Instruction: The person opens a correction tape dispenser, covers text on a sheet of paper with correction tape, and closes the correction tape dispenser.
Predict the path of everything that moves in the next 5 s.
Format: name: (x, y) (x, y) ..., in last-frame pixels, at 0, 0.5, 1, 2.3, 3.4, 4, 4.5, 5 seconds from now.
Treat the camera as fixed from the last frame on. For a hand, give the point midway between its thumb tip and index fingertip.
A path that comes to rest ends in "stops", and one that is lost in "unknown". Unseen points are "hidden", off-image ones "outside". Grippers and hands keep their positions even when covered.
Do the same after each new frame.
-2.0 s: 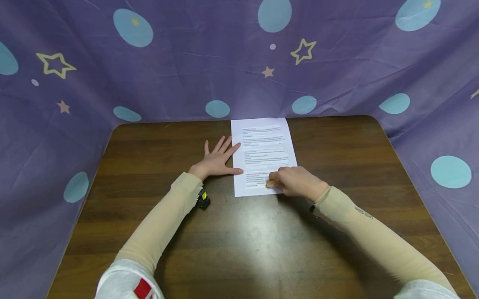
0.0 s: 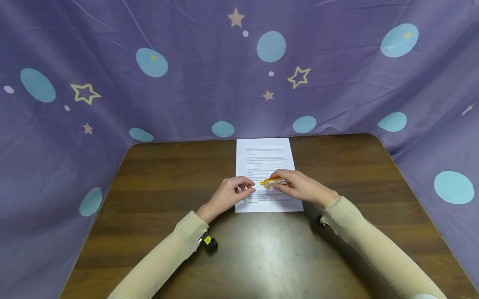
orange correction tape dispenser: (274, 182) (269, 181) (269, 182) (278, 183) (289, 180) (302, 169) (319, 160) hidden
left hand: (249, 188) (259, 192) (258, 190) (253, 190) (232, 183) (226, 178) (223, 179) unknown
right hand: (267, 185) (262, 183) (262, 185) (271, 187) (284, 180) (297, 171) (315, 162) unknown

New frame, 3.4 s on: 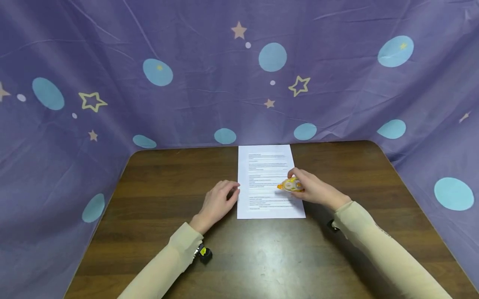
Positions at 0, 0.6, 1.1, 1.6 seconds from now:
orange correction tape dispenser: (290, 185) (303, 174) (320, 166) hidden
right hand: (285, 185) (299, 176) (316, 167) unknown

